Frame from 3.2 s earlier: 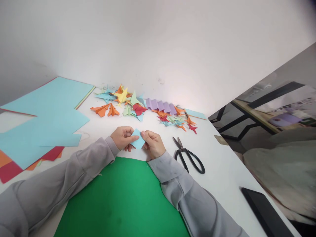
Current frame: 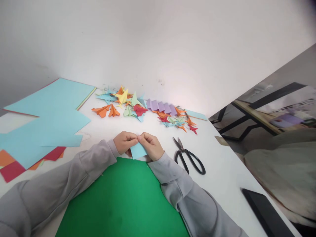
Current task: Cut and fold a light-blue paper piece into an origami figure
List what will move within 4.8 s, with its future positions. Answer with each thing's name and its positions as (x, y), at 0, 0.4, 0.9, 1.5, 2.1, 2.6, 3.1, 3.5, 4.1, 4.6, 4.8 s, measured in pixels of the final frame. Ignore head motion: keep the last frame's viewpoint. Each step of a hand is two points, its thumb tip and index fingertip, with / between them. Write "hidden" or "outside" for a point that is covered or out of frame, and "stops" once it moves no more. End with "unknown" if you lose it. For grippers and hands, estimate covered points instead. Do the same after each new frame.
small folded light-blue paper: (138, 150) (139, 149) (138, 148) (134, 144) (133, 144) (132, 141) (132, 142) (131, 142) (136, 132) (139, 129) (140, 131)
left hand: (141, 142)/(135, 147) (142, 140)/(133, 146) (144, 138)/(129, 145) (140, 136)/(137, 136) (138, 135)/(136, 137) (137, 131)/(133, 133) (139, 133)/(134, 135) (138, 129)/(135, 135) (136, 130)/(132, 127) (141, 137)/(135, 132) (141, 139)/(137, 133)

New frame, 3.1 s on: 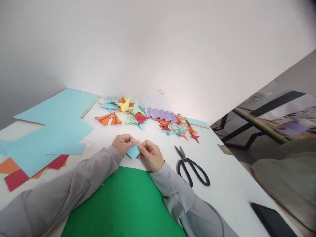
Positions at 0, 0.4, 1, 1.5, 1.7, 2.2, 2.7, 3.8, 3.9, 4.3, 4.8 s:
small folded light-blue paper: (133, 151) (133, 150) (138, 141) (141, 138) (142, 139) (139, 135) (144, 140) (141, 142) (140, 142) (137, 149) (137, 149)
left hand: (141, 142)/(136, 144) (140, 138)/(136, 144) (138, 138)/(134, 136) (143, 146)/(137, 141) (143, 148)/(139, 141) (137, 139)/(131, 135) (140, 144)/(136, 141) (141, 141)/(136, 144) (141, 139)/(135, 145) (140, 138)/(136, 143) (139, 137)/(132, 146)
right hand: (138, 145)/(139, 149) (138, 146)/(139, 150) (137, 149)/(141, 150) (139, 146)/(143, 148) (139, 147)/(142, 149) (143, 148)/(145, 149) (137, 146)/(141, 149) (135, 147)/(138, 153) (135, 147)/(138, 153) (134, 149)/(135, 155) (134, 149)/(136, 156)

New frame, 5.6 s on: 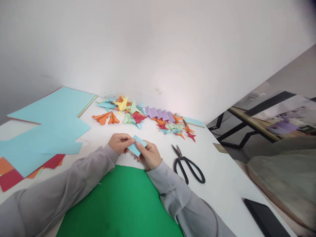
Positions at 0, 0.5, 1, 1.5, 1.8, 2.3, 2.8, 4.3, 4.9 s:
small folded light-blue paper: (137, 145) (136, 156) (140, 149) (140, 152) (141, 151) (133, 151) (136, 152) (139, 146) (138, 139)
left hand: (139, 141)/(134, 145) (139, 148)/(134, 150) (141, 147)/(134, 148) (141, 151)/(134, 150) (141, 150)/(133, 149) (137, 142)/(134, 143) (137, 141)/(132, 147) (140, 143)/(136, 145) (139, 144)/(134, 131)
right hand: (136, 143)/(135, 149) (135, 144)/(137, 144) (142, 140)/(143, 142) (138, 145)/(140, 146) (141, 141)/(140, 146) (137, 144)/(136, 146) (138, 143)/(139, 147) (145, 137)/(145, 141) (145, 138)/(146, 139)

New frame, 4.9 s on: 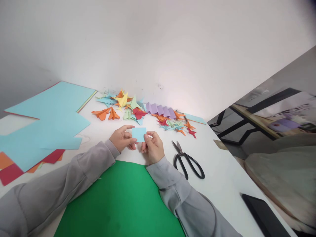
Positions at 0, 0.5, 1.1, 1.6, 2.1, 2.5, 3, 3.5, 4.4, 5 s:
small folded light-blue paper: (139, 134) (137, 135) (137, 134) (137, 135) (140, 132) (138, 134) (135, 130) (140, 138) (133, 131) (134, 133)
left hand: (139, 139)/(134, 127) (139, 145)/(138, 133) (138, 141)/(137, 131) (139, 142)/(138, 133) (136, 134)/(133, 132) (139, 143)/(138, 125) (132, 127)/(129, 131) (136, 144)/(134, 142) (134, 132)/(130, 130) (136, 134)/(131, 131)
right hand: (145, 133)/(146, 135) (147, 132)/(144, 133) (144, 136)/(143, 133) (140, 142)/(139, 137) (141, 140)/(141, 136) (140, 140)/(145, 126) (144, 136)/(149, 131) (153, 133)/(154, 131) (140, 144)/(142, 133) (132, 144)/(134, 141)

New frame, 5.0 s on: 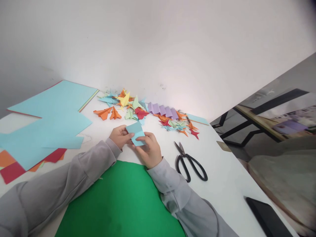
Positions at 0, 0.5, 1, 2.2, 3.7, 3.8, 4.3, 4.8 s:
left hand: (138, 134)/(133, 131) (141, 136)/(138, 135) (143, 142)/(137, 135) (140, 138)/(136, 134) (141, 141)/(136, 135) (141, 141)/(137, 134) (139, 137)/(137, 133) (140, 140)/(137, 132)
right hand: (134, 145)/(136, 141) (142, 137)/(143, 140) (140, 138)/(146, 135) (140, 137)/(144, 140) stops

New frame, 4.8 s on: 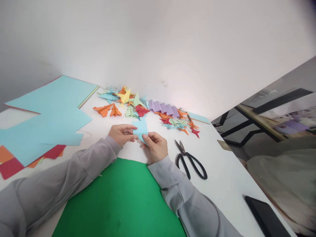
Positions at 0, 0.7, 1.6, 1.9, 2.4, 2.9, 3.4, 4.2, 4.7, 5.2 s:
small folded light-blue paper: (141, 130) (140, 129) (140, 130) (140, 131) (139, 132) (138, 133) (138, 131) (134, 127) (132, 125) (136, 128)
left hand: (140, 138)/(137, 129) (140, 136)/(134, 126) (141, 137)/(135, 128) (142, 142)/(137, 129) (143, 138)/(139, 142) (141, 138)/(137, 148) (140, 136)/(137, 145) (138, 131)/(136, 140) (138, 129)/(134, 138) (143, 136)/(137, 142)
right hand: (143, 135)/(143, 136) (143, 135)/(144, 135) (143, 136)/(145, 138) (143, 135)/(146, 139) (143, 137)/(145, 139) (140, 137)/(142, 141) (138, 137)/(142, 145) (139, 134)/(146, 142) (144, 133)/(147, 141) (139, 137)/(143, 144)

